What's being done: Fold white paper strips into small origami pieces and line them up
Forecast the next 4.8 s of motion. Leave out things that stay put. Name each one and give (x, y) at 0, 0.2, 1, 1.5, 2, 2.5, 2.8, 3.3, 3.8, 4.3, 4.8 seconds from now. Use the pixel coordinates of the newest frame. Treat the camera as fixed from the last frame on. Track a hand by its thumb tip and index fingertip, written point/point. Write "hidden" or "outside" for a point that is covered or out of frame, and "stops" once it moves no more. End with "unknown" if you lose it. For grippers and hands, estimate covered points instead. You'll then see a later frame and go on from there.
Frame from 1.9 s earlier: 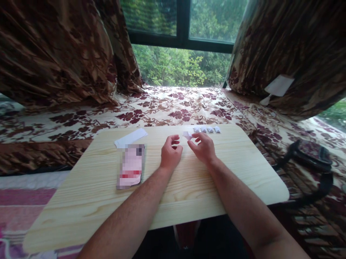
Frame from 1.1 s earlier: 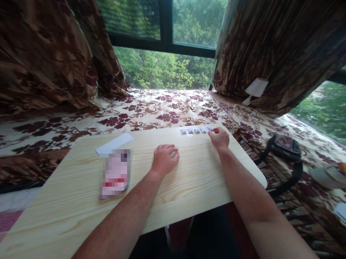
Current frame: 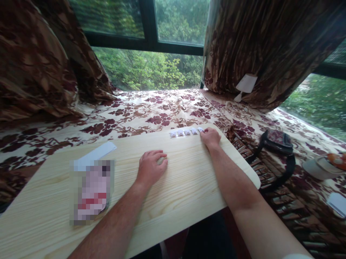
white paper strip: (96, 155) (96, 155) (96, 155) (96, 155) (96, 155) (96, 155) (96, 155) (102, 154) (104, 153) (103, 153) (100, 152)
left hand: (165, 159)/(167, 157) (165, 159)/(167, 157) (164, 159)/(167, 157) (163, 159)/(165, 157) (155, 162)/(157, 159) (154, 163)/(154, 158) (118, 151)/(120, 147) (94, 162)/(87, 157) (91, 163)/(87, 157) (87, 160)/(85, 157) (85, 158)/(83, 160)
right hand: (202, 132)/(204, 132) (202, 132)/(205, 132) (202, 135)/(206, 133) (185, 141)/(188, 138) (170, 153)/(170, 150) stops

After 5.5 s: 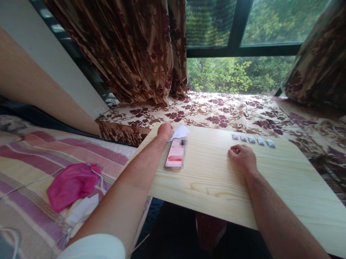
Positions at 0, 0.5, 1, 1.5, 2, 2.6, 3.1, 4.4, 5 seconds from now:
white paper strip: (179, 131) (185, 128) (225, 144) (224, 151) (221, 150) (222, 151) (222, 152) (224, 150) (225, 150)
left hand: (173, 132)/(173, 131) (181, 128)/(180, 129) (219, 145)/(217, 145) (219, 139)/(220, 142) (217, 140)/(216, 142) (219, 142)/(216, 145) (219, 142)/(217, 145) (225, 149)/(222, 146) (226, 148)/(222, 149)
right hand: (231, 150)/(231, 149) (231, 150)/(231, 149) (237, 143)/(234, 145) (230, 146)/(234, 151) (225, 142)/(227, 145) (226, 142)/(228, 146) (225, 143)/(224, 143) (227, 143)/(232, 138) (227, 144)/(231, 138)

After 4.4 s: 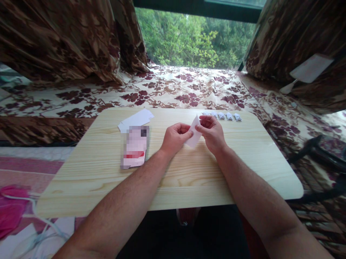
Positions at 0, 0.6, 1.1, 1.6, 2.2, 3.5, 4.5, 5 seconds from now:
left hand: (195, 133)/(191, 130) (195, 132)/(191, 133) (195, 130)/(191, 134) (194, 131)/(190, 136) (194, 131)/(189, 136) (195, 131)/(191, 135) (195, 133)/(191, 137) (195, 133)/(190, 138)
right hand: (196, 126)/(201, 118) (196, 127)/(200, 119) (194, 127)/(199, 119) (194, 125)/(197, 126) (194, 125)/(197, 127) (195, 125)/(197, 127) (199, 122)/(200, 126) (200, 122)/(201, 126)

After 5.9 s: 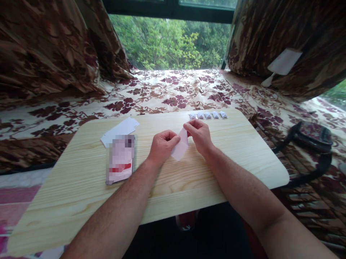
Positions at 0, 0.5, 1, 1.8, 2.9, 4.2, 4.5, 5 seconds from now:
white paper strip: (181, 145) (180, 145) (179, 144) (175, 139) (172, 136) (171, 147) stops
left hand: (180, 138)/(178, 142) (179, 137)/(176, 141) (178, 136)/(175, 141) (173, 133)/(171, 138) (169, 131)/(168, 136) (171, 132)/(168, 136) (171, 132)/(168, 136) (166, 129)/(170, 131)
right hand: (185, 124)/(187, 128) (181, 126)/(184, 129) (180, 127)/(183, 132) (178, 132)/(181, 135) (177, 133)/(181, 137) (174, 140)/(181, 147) stops

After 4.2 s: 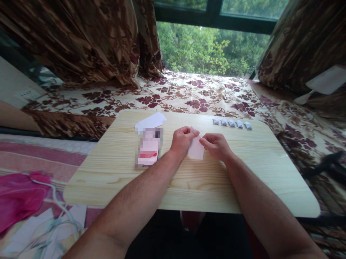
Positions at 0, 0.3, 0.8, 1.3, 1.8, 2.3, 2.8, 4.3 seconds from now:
white paper strip: (196, 145) (196, 146) (196, 147) (197, 148) (197, 149) (197, 146) (200, 139) (199, 146)
right hand: (200, 139)/(205, 148) (200, 140)/(207, 148) (200, 141)/(207, 148) (201, 140)/(207, 148) (200, 141)/(208, 148) (202, 139)/(206, 147) (204, 132)/(207, 144) (208, 139)/(206, 137)

